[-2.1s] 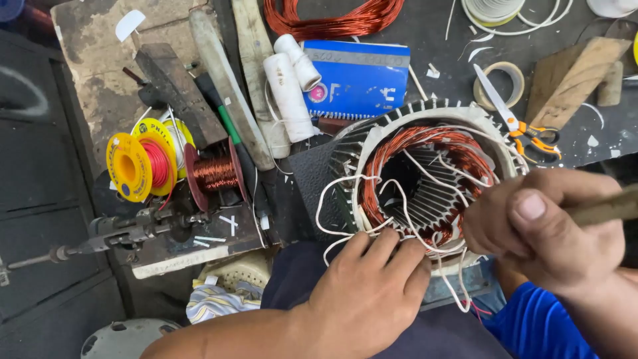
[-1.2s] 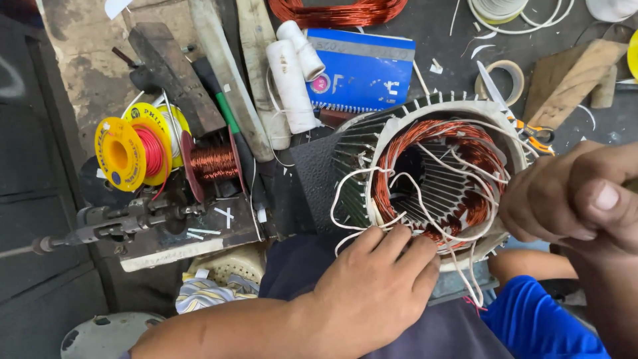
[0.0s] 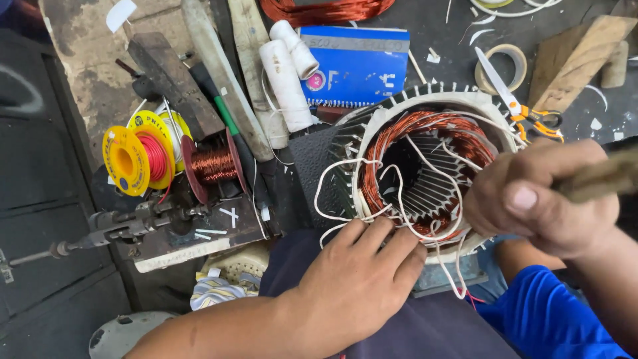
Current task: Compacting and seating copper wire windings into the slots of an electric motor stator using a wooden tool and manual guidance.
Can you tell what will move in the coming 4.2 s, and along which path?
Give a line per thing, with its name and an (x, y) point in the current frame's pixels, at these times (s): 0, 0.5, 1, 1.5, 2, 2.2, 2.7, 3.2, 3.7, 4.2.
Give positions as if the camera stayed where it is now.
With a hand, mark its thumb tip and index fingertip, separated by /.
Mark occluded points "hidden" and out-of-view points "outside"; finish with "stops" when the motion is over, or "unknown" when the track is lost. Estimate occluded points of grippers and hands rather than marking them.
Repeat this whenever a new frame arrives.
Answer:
flat wooden stick tool: (568, 187) (597, 256) (495, 243) (588, 307) (602, 304) (508, 260) (565, 289) (501, 285) (558, 274) (584, 267)
left hand: (406, 259)/(415, 247) (399, 264)/(409, 254) (394, 267)/(406, 251) (386, 256)/(387, 255) (393, 252)/(391, 254) (392, 253)/(390, 253) (392, 252)/(387, 258) (395, 258)/(392, 253) (386, 257)/(389, 255) (422, 299)/(444, 251)
right hand: (516, 197)/(543, 210) (544, 262)/(550, 277) (630, 216)/(599, 243) (544, 281)/(513, 302) (552, 328)/(554, 307) (635, 286)/(611, 286) (528, 272)/(527, 282) (591, 345)/(578, 336) (580, 269)/(571, 281) outside

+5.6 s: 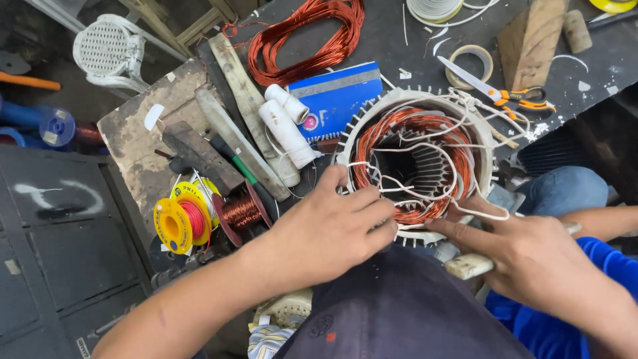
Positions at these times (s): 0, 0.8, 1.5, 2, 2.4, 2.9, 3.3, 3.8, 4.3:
electric motor stator with copper windings: (418, 166) (416, 164) (418, 154) (410, 156) (410, 155) (410, 149) (412, 153) (413, 144) (414, 150)
flat wooden stick tool: (503, 253) (507, 241) (508, 241) (513, 230) (510, 225) (543, 252) (485, 249) (483, 250) (480, 253)
black textured mat: hidden (370, 102) (360, 102) (353, 106) (352, 111) (346, 108) stops
left hand: (370, 228)/(383, 225) (355, 215)/(391, 232) (367, 227)/(375, 228) (372, 227)/(388, 227) (375, 229)/(386, 227) (383, 240)/(377, 207) (369, 186)/(349, 181) (397, 220)/(399, 218) (399, 224)/(382, 222)
right hand: (508, 268)/(429, 220) (516, 258)/(433, 222) (489, 233)/(452, 203) (511, 238)/(447, 210) (523, 237)/(451, 207) (497, 236)/(467, 205) (463, 247)/(424, 219) (451, 246)/(420, 218) (460, 249)/(425, 221)

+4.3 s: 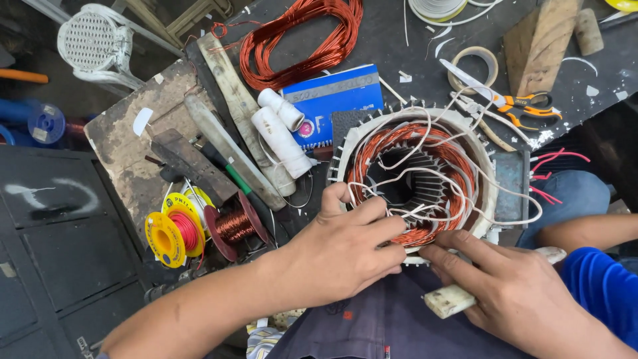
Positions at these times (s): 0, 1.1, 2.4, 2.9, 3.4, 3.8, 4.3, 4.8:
electric motor stator with copper windings: (417, 183) (410, 189) (400, 187) (392, 194) (388, 195) (387, 189) (390, 189) (402, 185)
flat wooden stick tool: (483, 285) (480, 252) (498, 244) (502, 205) (510, 139) (492, 146) (456, 160) (511, 193)
left hand: (400, 259)/(382, 256) (365, 238)/(385, 207) (389, 256)/(392, 254) (423, 308)/(432, 286) (428, 252)/(429, 255) (433, 263)/(432, 262) (415, 260)/(417, 263) (403, 251)/(422, 247)
right hand: (462, 278)/(426, 249) (447, 251)/(432, 207) (486, 247)/(426, 233) (567, 248)/(588, 251) (478, 141)/(511, 170) (456, 155)/(487, 181) (410, 179)/(451, 197) (477, 196)/(494, 213)

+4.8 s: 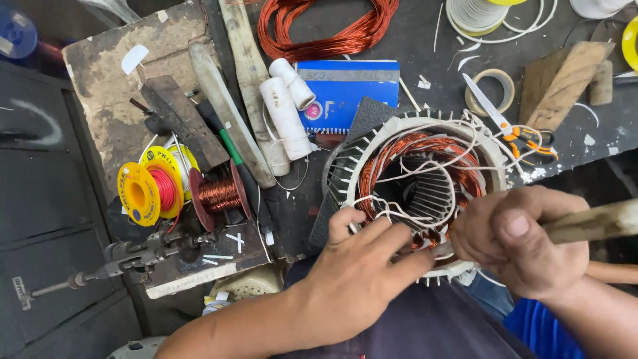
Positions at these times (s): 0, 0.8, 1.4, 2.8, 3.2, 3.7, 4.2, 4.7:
flat wooden stick tool: (548, 231) (553, 233) (565, 245) (551, 269) (566, 287) (580, 221) (551, 173) (545, 313)
left hand: (408, 262)/(426, 262) (411, 274)/(400, 279) (403, 275)/(414, 267) (398, 269)/(404, 266) (402, 271)/(401, 276) (406, 265)/(400, 279) (410, 264)/(400, 278) (384, 272)/(394, 272)
right hand: (517, 227)/(519, 246) (519, 211)/(521, 239) (541, 263)/(530, 262) (515, 257)/(515, 276) (537, 302)/(536, 289) (573, 233)/(565, 238) (543, 164)/(537, 207) (500, 323)/(512, 313)

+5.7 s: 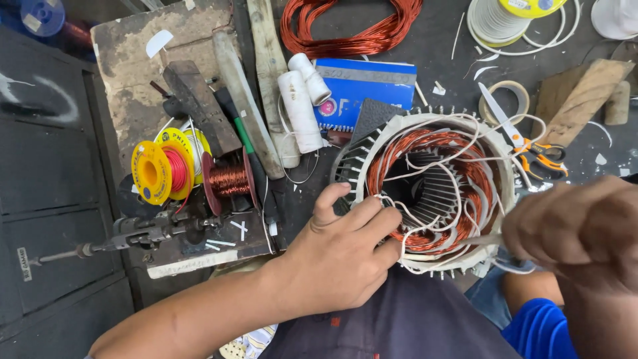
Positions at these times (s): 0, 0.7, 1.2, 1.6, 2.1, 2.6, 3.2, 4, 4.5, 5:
flat wooden stick tool: (518, 237) (545, 150) (567, 152) (559, 145) (550, 213) (496, 232) (572, 236) (536, 247) (524, 270) (592, 235)
black textured mat: (371, 120) (371, 120) (371, 120) (371, 120) (371, 120) (371, 120) (371, 120) (357, 128) (333, 146) (336, 145)
left hand: (386, 253)/(382, 251) (380, 247)/(375, 250) (378, 245)/(374, 249) (379, 244)/(376, 248) (373, 244)/(371, 247) (379, 247)/(376, 247) (378, 246)/(373, 251) (399, 267)/(389, 253) (427, 270)/(404, 264) (402, 267)/(391, 253)
right hand: (585, 246)/(607, 247) (530, 176)/(535, 195) (558, 159)/(558, 182) (545, 166)/(550, 188) (513, 235)/(530, 240) (593, 249)/(599, 251) (531, 255)/(548, 254) outside outside/(631, 318) (629, 237)/(605, 257)

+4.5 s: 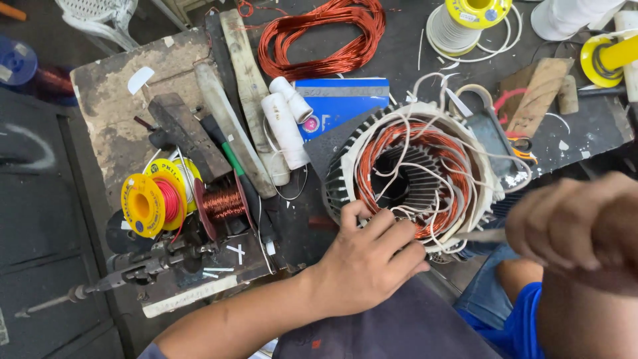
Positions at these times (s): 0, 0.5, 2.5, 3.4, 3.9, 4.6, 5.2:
flat wooden stick tool: (513, 235) (564, 196) (598, 230) (508, 285) (551, 291) (495, 277) (485, 225)
black textured mat: (325, 155) (328, 152) (318, 168) stops
left hand: (429, 256)/(407, 254) (405, 258)/(393, 246) (439, 205)/(440, 198) (362, 218)/(392, 211) (464, 192)/(434, 208) (447, 251)/(439, 241) (414, 266)/(389, 232)
right hand: (615, 251)/(609, 262) (593, 190)/(579, 215) (548, 236)/(555, 228) (450, 256)/(452, 255) (484, 244)/(476, 234) (470, 251)/(451, 215) (451, 242)/(426, 213)

